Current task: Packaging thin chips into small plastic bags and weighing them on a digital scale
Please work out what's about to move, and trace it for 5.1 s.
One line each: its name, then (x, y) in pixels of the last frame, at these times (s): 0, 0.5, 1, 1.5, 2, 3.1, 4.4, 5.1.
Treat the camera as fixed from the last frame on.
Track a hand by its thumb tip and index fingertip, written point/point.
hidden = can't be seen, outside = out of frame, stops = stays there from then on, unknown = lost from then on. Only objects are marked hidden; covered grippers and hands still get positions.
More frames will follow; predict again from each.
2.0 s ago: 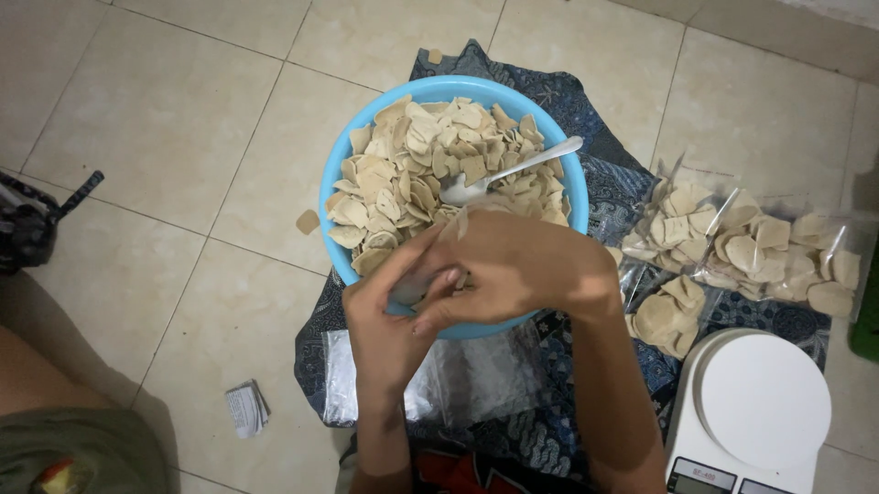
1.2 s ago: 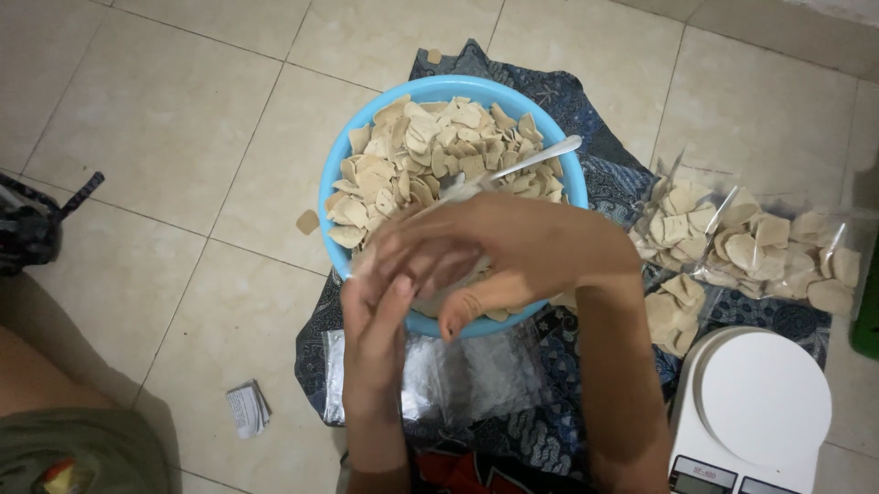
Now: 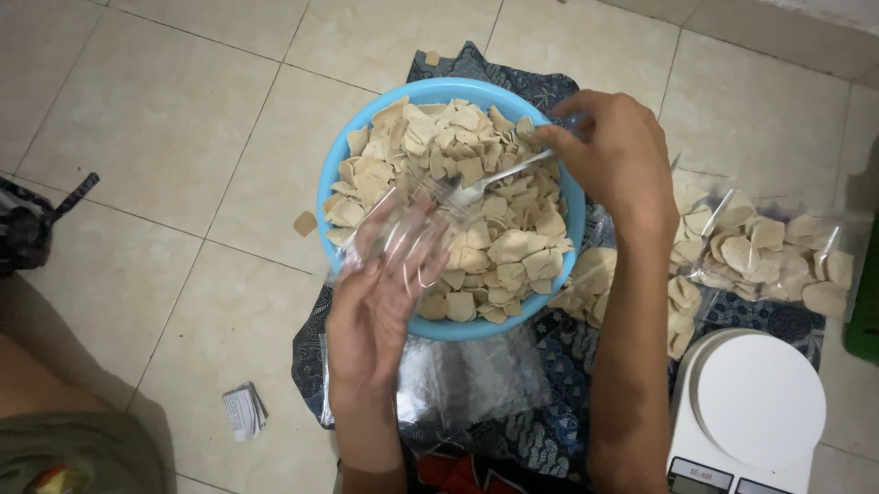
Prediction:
clear plastic bag: (401, 236) (396, 234) (398, 237) (391, 241) stops
metal spoon: (505, 172) (510, 171) (506, 144) (522, 135) (523, 153) (513, 165) (458, 186) (571, 149)
small squarish chip: hidden hidden hidden hidden hidden (469, 224) (403, 261) (400, 297)
left hand: (382, 261)/(392, 200) (374, 261)/(388, 195) (373, 257)/(387, 192) (366, 260)/(376, 193) (364, 259)/(373, 195) (366, 259)/(374, 198) (371, 259)/(378, 195) (384, 267)/(375, 196)
right hand: (534, 129)/(554, 118) (551, 152)/(562, 145) (511, 117)/(512, 144) (520, 107)/(507, 151) (519, 128)/(511, 166) (505, 137)/(496, 175) (456, 170)/(441, 189) (569, 110)/(555, 143)

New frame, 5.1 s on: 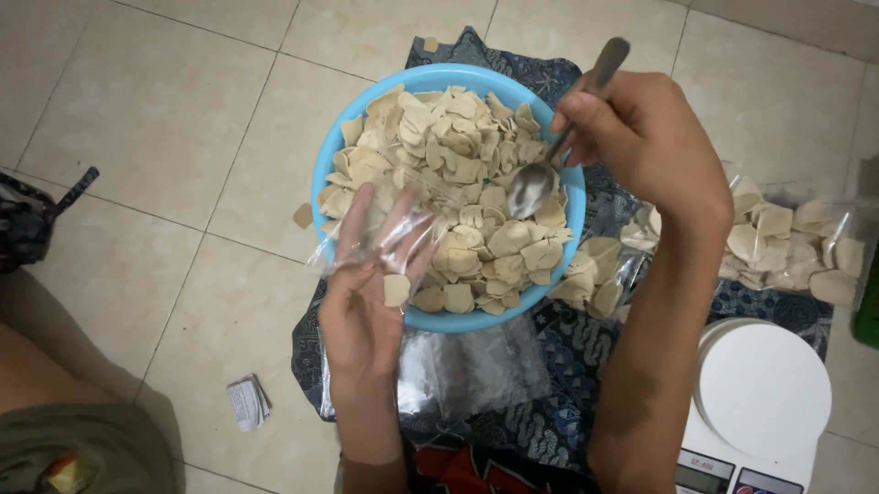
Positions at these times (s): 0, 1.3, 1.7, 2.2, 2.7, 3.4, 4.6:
metal spoon: (566, 134) (546, 153) (536, 161) (551, 135) (541, 111) (444, 168) (573, 121)
large oval chip: (510, 239) (510, 239) (507, 245) (497, 208) (464, 181) (388, 241) (376, 270)
left hand: (378, 260)/(369, 187) (375, 260)/(370, 188) (380, 262)/(370, 188) (377, 256)/(374, 189) (375, 259)/(379, 190) (368, 261)/(383, 190) (346, 262)/(365, 199)
right hand: (568, 94)/(554, 130) (537, 131)/(534, 162) (526, 141)/(524, 177) (555, 96)/(542, 131) (549, 65)/(523, 105) (434, 149)/(434, 184) (578, 92)/(560, 119)

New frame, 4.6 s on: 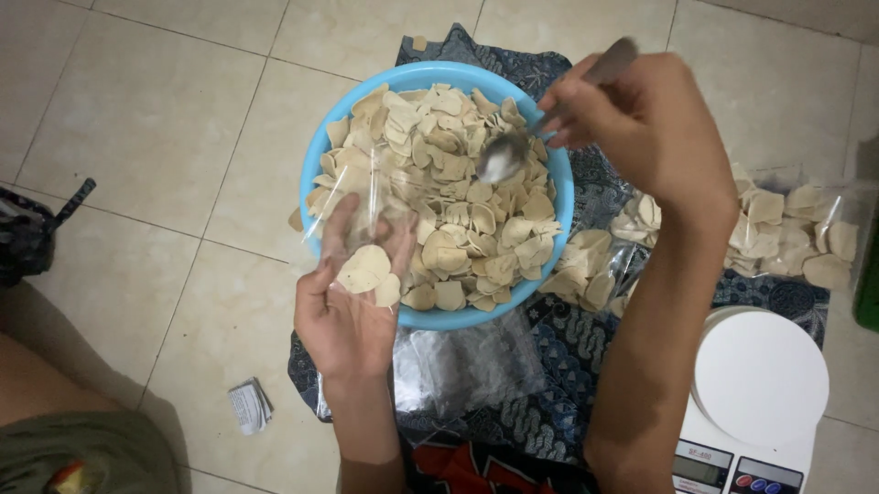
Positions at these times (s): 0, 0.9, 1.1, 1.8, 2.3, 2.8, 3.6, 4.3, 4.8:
clear plastic bag: (364, 226) (363, 192) (363, 188) (372, 194) (374, 193) (379, 193) (383, 203) (379, 203) (378, 172)
metal spoon: (554, 113) (538, 142) (527, 150) (528, 145) (532, 141) (560, 82) (461, 113) (421, 134) (545, 29)
small squarish chip: (387, 291) (391, 252) (390, 248) (396, 250) (398, 250) (401, 252) (407, 255) (405, 251) (397, 240)
large oval chip: (364, 269) (367, 236) (366, 233) (377, 234) (380, 233) (382, 235) (387, 236) (384, 235) (376, 221)
small rounded chip: hidden hidden hidden (480, 214) (481, 205) (463, 119) (373, 169) (356, 214) (349, 204)
left hand: (333, 262)/(351, 199) (354, 239)/(356, 198) (356, 238)/(352, 196) (348, 249)/(355, 222) (350, 252)/(349, 253) (354, 252)/(361, 221) (357, 252)/(357, 243) (351, 240)/(356, 239) (339, 220)/(364, 187)
right hand: (556, 83)/(540, 111) (534, 118)/(533, 146) (520, 129)/(517, 153) (527, 115)/(517, 140) (535, 108)/(525, 138) (583, 45)/(558, 69) (470, 77)/(444, 111) (444, 116)/(412, 130) outside/(568, 12)

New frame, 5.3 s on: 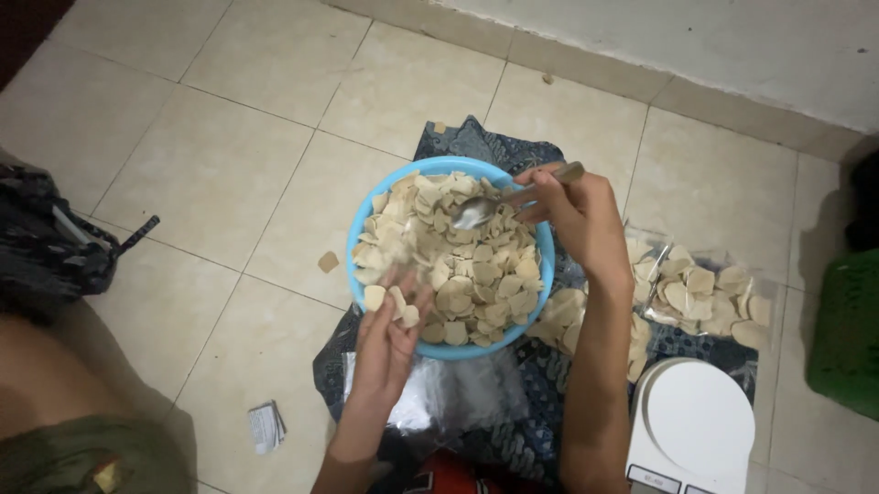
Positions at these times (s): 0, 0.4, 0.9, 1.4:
clear plastic bag: (402, 268) (404, 274) (422, 274) (457, 265)
metal spoon: (516, 196) (580, 188) (606, 304) (602, 322)
small squarish chip: (409, 316) (406, 318) (427, 317) (462, 300)
large oval chip: (394, 302) (393, 305) (419, 301) (452, 286)
small rounded chip: (374, 296) (370, 301) (395, 296) (432, 279)
left hand: (389, 293)/(398, 273) (383, 297)/(401, 279) (412, 297)/(424, 280) (429, 293)/(456, 257)
right hand: (536, 171)/(515, 178) (625, 174)/(596, 177) (641, 297)/(614, 298) (631, 319)/(608, 322)

